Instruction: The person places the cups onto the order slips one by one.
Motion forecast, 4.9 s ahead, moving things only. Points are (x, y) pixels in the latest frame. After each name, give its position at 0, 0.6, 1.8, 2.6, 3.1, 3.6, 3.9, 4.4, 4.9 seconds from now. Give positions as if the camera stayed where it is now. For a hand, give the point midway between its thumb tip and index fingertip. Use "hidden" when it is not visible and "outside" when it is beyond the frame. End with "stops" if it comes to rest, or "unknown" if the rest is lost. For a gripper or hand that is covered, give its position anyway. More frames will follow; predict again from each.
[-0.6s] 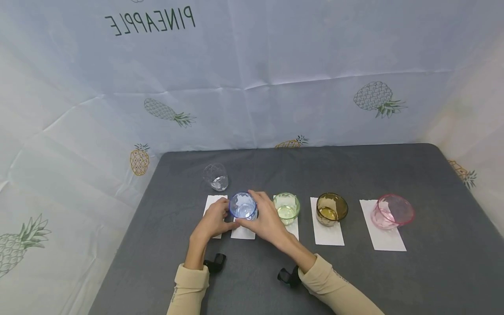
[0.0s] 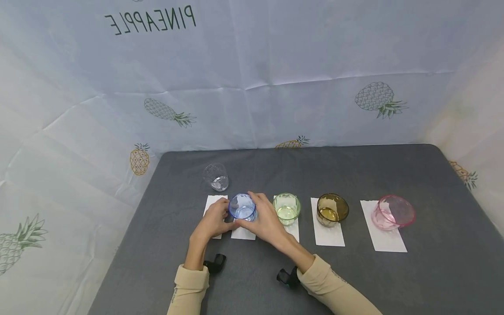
left hand: (237, 219) (236, 219) (236, 220) (216, 214) (208, 213) stops
right hand: (241, 208) (241, 208) (239, 208) (235, 199) (234, 189) (229, 186) (223, 181) (215, 173) (212, 170)

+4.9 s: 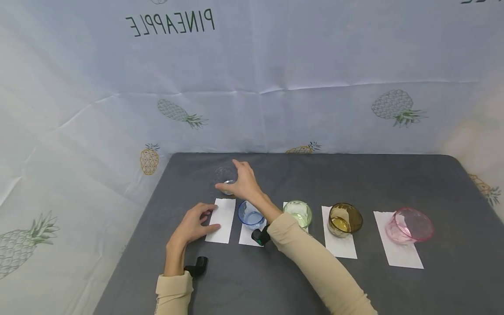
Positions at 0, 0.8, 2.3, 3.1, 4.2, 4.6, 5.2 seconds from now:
clear colorless cup: (226, 180) (225, 179) (222, 180) (214, 193) (214, 209) stops
right hand: (223, 173) (223, 175) (218, 177) (211, 193) (211, 209) stops

